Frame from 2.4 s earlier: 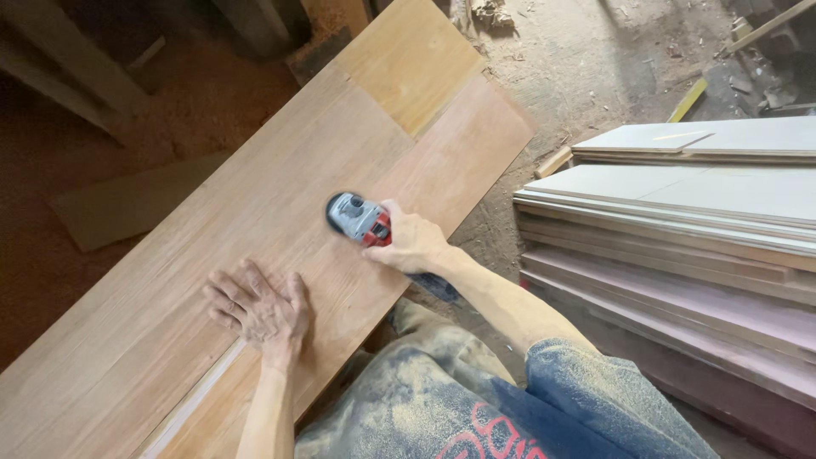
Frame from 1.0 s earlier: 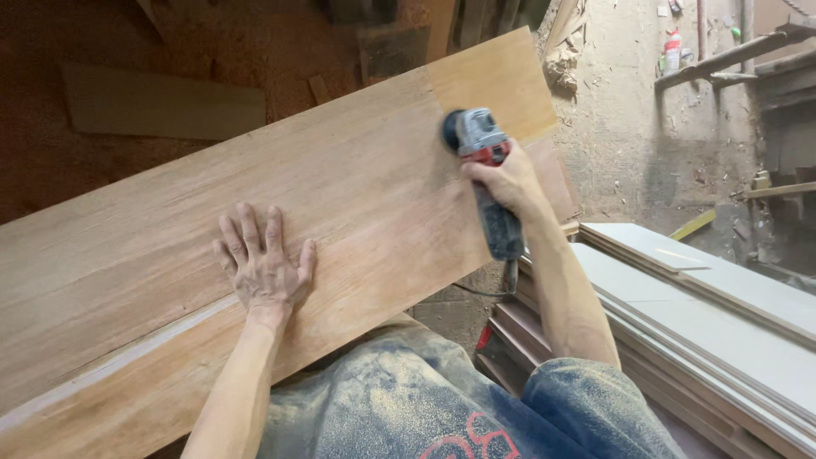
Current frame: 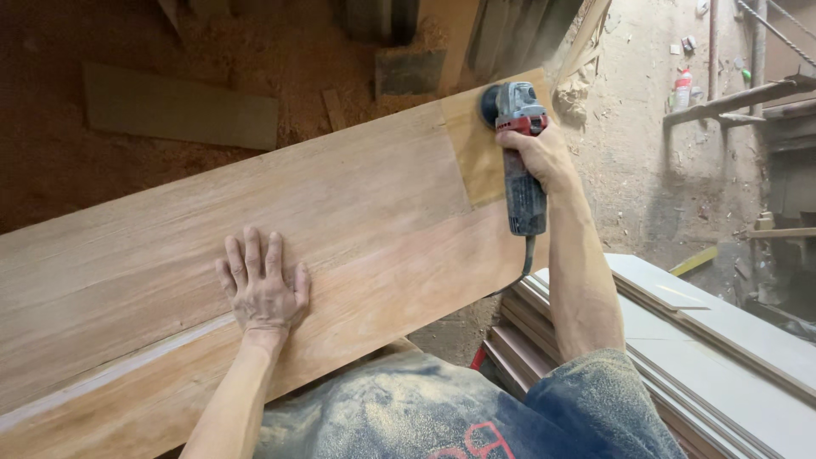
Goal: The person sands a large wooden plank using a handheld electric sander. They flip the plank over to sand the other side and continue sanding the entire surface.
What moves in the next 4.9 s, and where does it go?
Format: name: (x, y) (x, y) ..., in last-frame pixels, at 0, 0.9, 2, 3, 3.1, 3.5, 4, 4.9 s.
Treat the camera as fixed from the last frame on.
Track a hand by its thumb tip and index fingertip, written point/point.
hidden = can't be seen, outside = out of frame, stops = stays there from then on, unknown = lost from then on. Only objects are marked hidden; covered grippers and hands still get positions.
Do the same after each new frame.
grey and red corded electric sander: (520, 150) (550, 274) (553, 258) (346, 398) (377, 384) (472, 357) (346, 403) (359, 384)
left hand: (301, 268)/(276, 236) (443, 261)/(441, 212) (372, 257)/(345, 215) (228, 329)/(201, 287) (227, 331)/(197, 288) (227, 333)/(197, 289) (205, 352)/(174, 309) (188, 359)/(154, 324)
right hand: (497, 138)/(514, 123) (542, 263)/(547, 254) (538, 253)/(558, 235) (324, 417)/(359, 359) (355, 397)/(389, 347) (452, 349)/(475, 326) (321, 418)/(358, 364) (330, 386)/(357, 354)

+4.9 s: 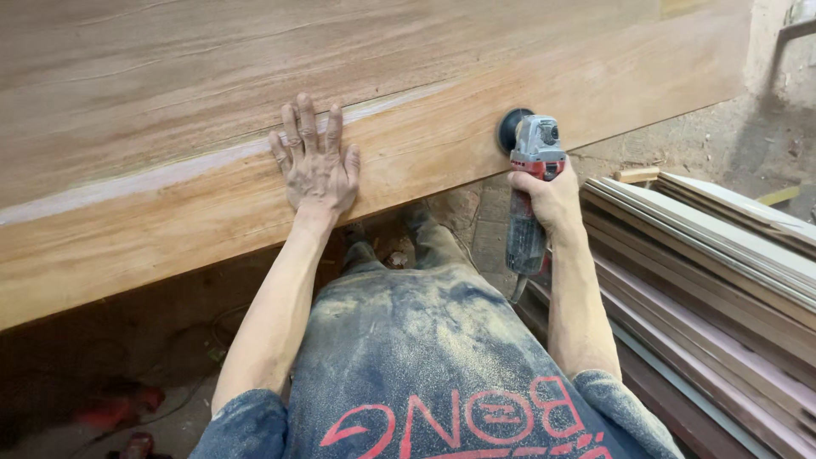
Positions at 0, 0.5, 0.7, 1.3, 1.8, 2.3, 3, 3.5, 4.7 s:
grey and red corded electric sander: (534, 182) (444, 199) (527, 176) (422, 187) (563, 130) (452, 137) (544, 138) (522, 167) (445, 110)
left hand: (356, 153)/(334, 105) (350, 153)/(332, 111) (357, 157)/(331, 110) (351, 152)/(322, 111) (350, 157)/(320, 118) (341, 154)/(307, 120) (347, 149)/(308, 106) (345, 147)/(308, 107) (228, 144)/(174, 111)
right hand: (509, 178)/(528, 159) (425, 213)/(448, 165) (506, 180)/(530, 151) (408, 200)/(432, 151) (540, 129)/(563, 106) (426, 142)/(454, 107) (523, 135)/(545, 113) (501, 171)/(526, 143) (415, 100)/(431, 80)

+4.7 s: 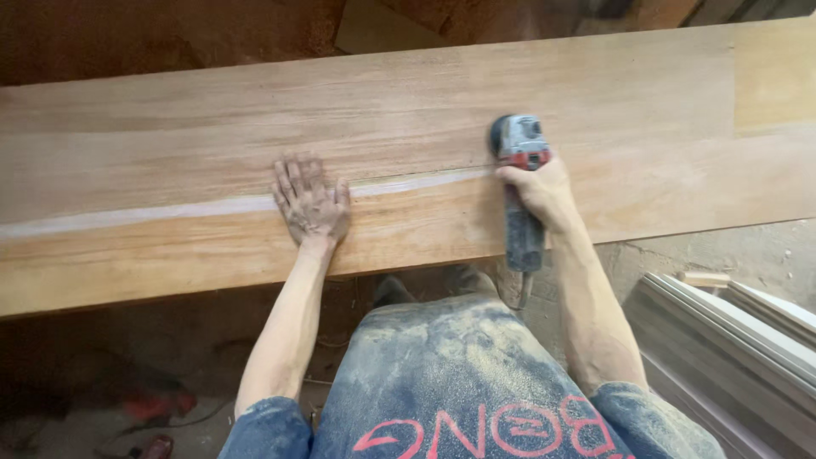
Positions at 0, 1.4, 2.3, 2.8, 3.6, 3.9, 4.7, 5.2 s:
grey and red corded electric sander: (523, 182) (470, 131) (515, 99) (397, 98) (654, 91) (542, 92) (396, 170) (475, 256)
left hand: (341, 182)/(310, 152) (369, 200)/(349, 158) (364, 198)/(342, 160) (358, 196)/(336, 160) (353, 195)/(335, 159) (365, 195)/(344, 159) (325, 182)/(306, 155) (345, 187)/(331, 153)
right hand: (500, 171)/(514, 157) (447, 130)/(468, 112) (493, 87)/(511, 73) (374, 97)/(401, 69) (636, 70)/(642, 69) (518, 76)/(529, 66) (372, 168)/(409, 147) (453, 248)/(490, 235)

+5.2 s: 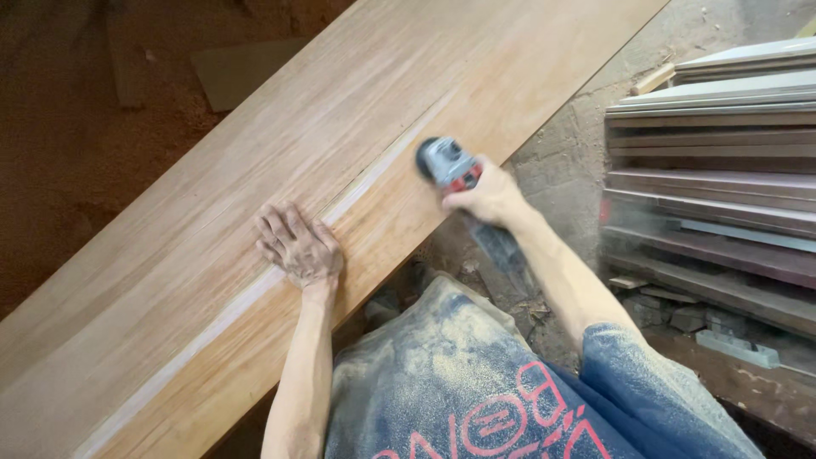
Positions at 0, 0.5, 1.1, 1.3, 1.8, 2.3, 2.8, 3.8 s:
grey and red corded electric sander: (471, 199) (491, 213) (461, 247) (390, 299) (439, 255) (365, 283) (456, 201) (468, 162)
left hand: (320, 223)/(287, 203) (328, 223)/(286, 201) (327, 225)/(290, 200) (305, 253)/(283, 228) (279, 284)/(242, 260) (274, 279)/(238, 260) (278, 281)/(239, 260) (256, 289)/(227, 277)
right hand: (448, 206)/(470, 172) (472, 224)/(487, 184) (444, 261)/(460, 217) (378, 320)/(386, 265) (412, 263)/(427, 232) (350, 308)/(361, 257) (435, 204)/(445, 182) (443, 162)/(451, 147)

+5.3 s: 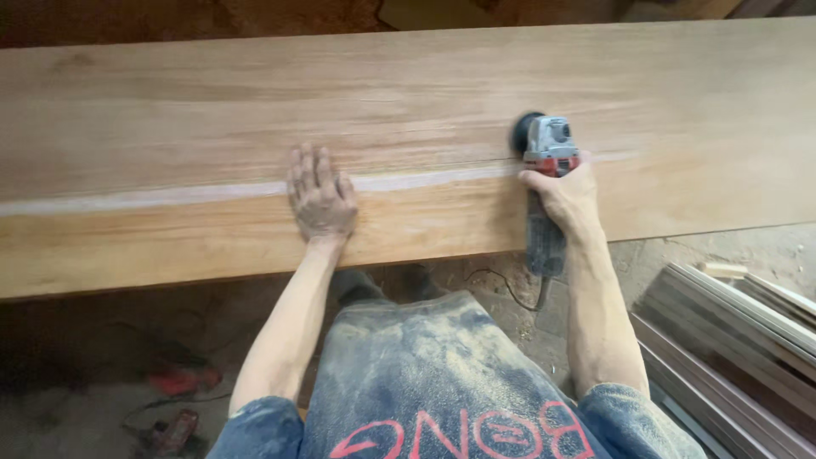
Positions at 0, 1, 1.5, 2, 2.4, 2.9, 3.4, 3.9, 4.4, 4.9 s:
grey and red corded electric sander: (548, 185) (468, 180) (415, 162) (377, 149) (451, 126) (307, 118) (489, 83) (381, 82) (315, 86) (538, 79)
left hand: (344, 177)/(320, 151) (307, 175)/(281, 142) (303, 174)/(273, 144) (304, 175)/(271, 146) (310, 179)/(276, 145) (311, 175)/(273, 144) (313, 179)/(285, 149) (319, 178)/(289, 149) (336, 198)/(318, 157) (329, 195)/(312, 155)
right hand: (523, 176)/(560, 154) (438, 172)/(479, 147) (387, 160)/(418, 138) (350, 149)/(387, 118) (422, 114)/(451, 93) (275, 118)/(316, 80) (461, 71)/(479, 55) (350, 80)/(382, 52) (285, 87)/(325, 51) (516, 66)/(537, 51)

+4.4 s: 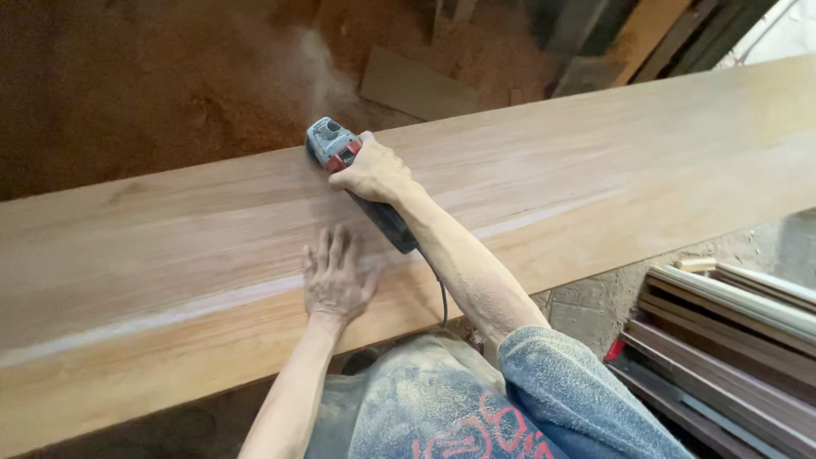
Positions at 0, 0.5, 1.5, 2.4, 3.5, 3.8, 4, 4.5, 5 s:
grey and red corded electric sander: (357, 179) (538, 145) (465, 230) (489, 282) (443, 358) (377, 374) (463, 352) (579, 311) (384, 332)
left hand: (377, 270)/(356, 236) (369, 268)/(349, 235) (358, 257)/(341, 227) (346, 247)/(342, 221) (282, 281)/(254, 243) (292, 277)/(258, 242) (326, 280)/(293, 244) (341, 277)/(313, 236) (302, 275)/(284, 246)
right hand: (335, 185)/(360, 148) (520, 139)/(531, 122) (450, 238)/(464, 196) (468, 281)/(496, 256) (418, 358)/(451, 336) (358, 391)/(389, 339) (441, 358)/(472, 328) (564, 297)/(579, 288) (360, 347)/(392, 303)

